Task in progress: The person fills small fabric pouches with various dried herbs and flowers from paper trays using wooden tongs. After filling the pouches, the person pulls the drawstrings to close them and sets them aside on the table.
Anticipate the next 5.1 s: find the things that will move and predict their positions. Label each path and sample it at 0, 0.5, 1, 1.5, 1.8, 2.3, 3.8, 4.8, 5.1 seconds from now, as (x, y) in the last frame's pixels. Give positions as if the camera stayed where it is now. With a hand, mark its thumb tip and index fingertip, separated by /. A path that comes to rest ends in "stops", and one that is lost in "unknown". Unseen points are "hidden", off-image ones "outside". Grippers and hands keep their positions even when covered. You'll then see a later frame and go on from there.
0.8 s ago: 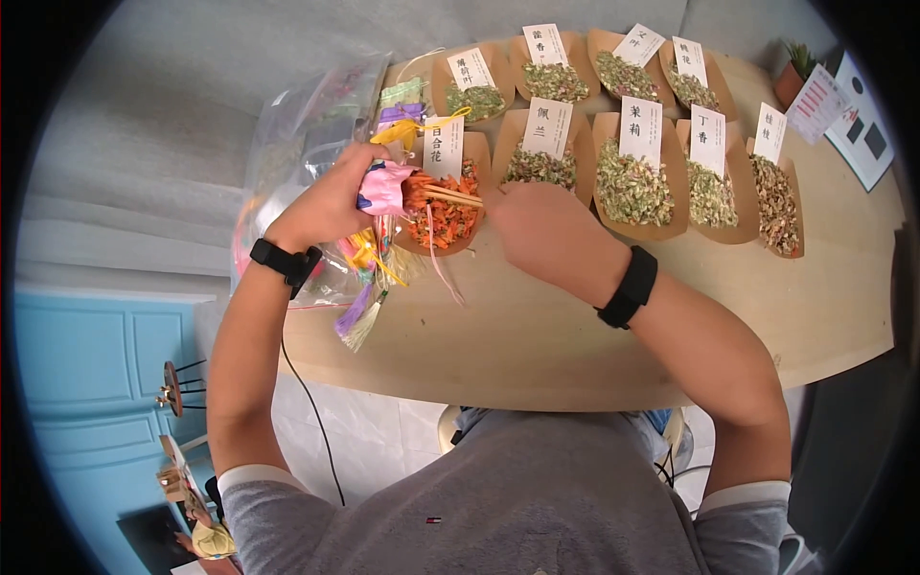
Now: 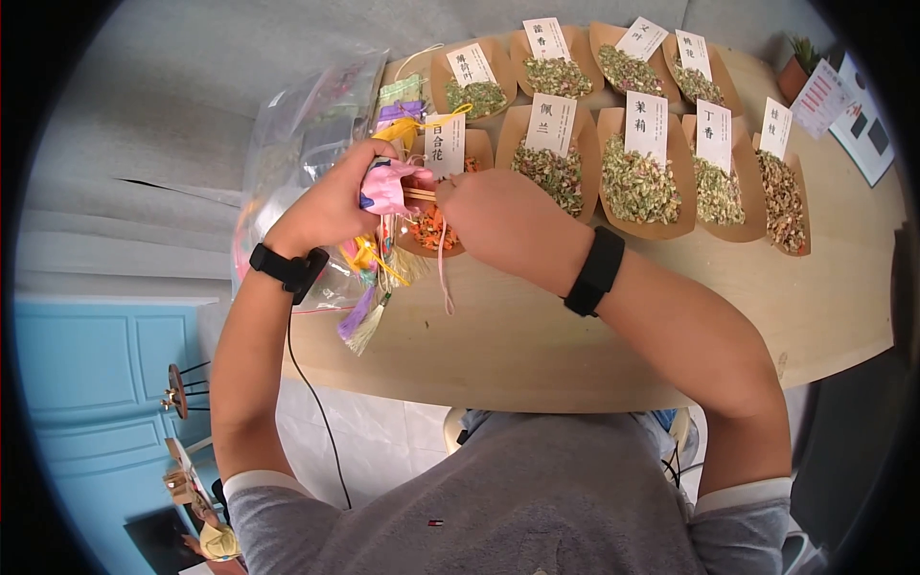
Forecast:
pink fabric drawstring pouch: (388, 187) (387, 186) (393, 184) (387, 184) (379, 184) (387, 185) (353, 175) (320, 198) (331, 203)
wooden tongs: (427, 194) (485, 201) (419, 190) (461, 192) (484, 190) (434, 192) (486, 208) (474, 204) (369, 209)
left hand: (381, 218)/(399, 161) (369, 208)/(390, 154) (375, 213)/(403, 157) (364, 203)/(393, 155) (361, 203)/(383, 151) (372, 204)/(393, 151) (331, 199)/(354, 140) (316, 226)/(318, 158) (333, 233)/(329, 155)
right hand: (464, 218)/(458, 205) (531, 218)/(528, 218) (453, 215)/(446, 206) (514, 213)/(509, 210) (531, 209)/(532, 210) (471, 215)/(468, 209) (527, 219)/(532, 222) (535, 212)/(538, 208) (438, 236)/(437, 225)

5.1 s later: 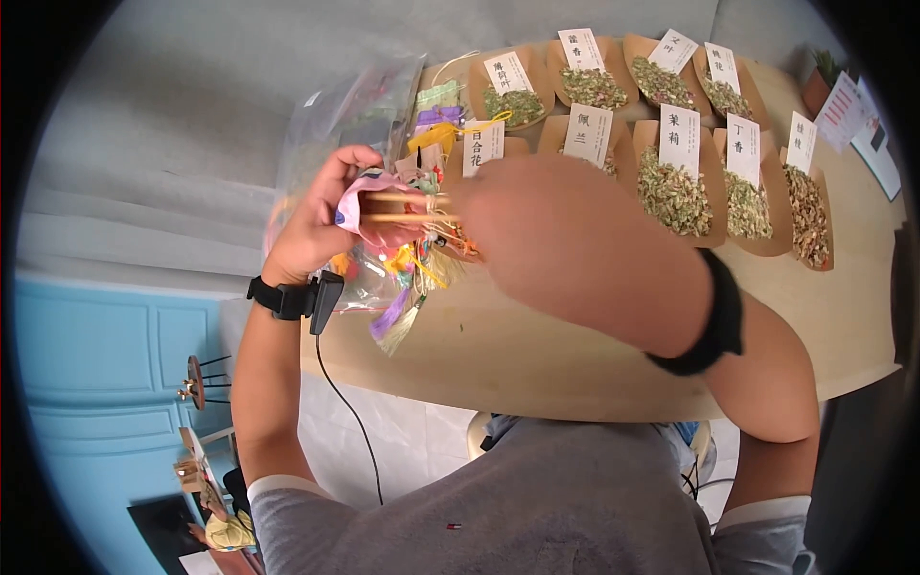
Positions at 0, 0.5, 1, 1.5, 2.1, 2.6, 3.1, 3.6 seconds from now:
pink fabric drawstring pouch: (374, 203) (398, 183) (379, 181) (400, 178) (374, 173) (350, 211) (382, 171) (321, 223)
wooden tongs: (420, 208) (437, 182) (460, 183) (450, 184) (519, 206) (493, 235) (523, 199) (340, 143)
left hand: (375, 232)/(373, 155) (388, 195)/(397, 144) (348, 151)/(361, 149) (373, 145)/(388, 150) (348, 137)/(366, 139) (314, 162)/(332, 173) (338, 133)/(356, 138) (275, 218)/(285, 210)
right hand: (488, 239)/(487, 228) (464, 213)/(456, 193) (518, 213)/(517, 202) (491, 214)/(493, 209) (575, 223)/(574, 226) (564, 258)/(553, 239) (556, 217)/(574, 210) (334, 236)/(364, 204)

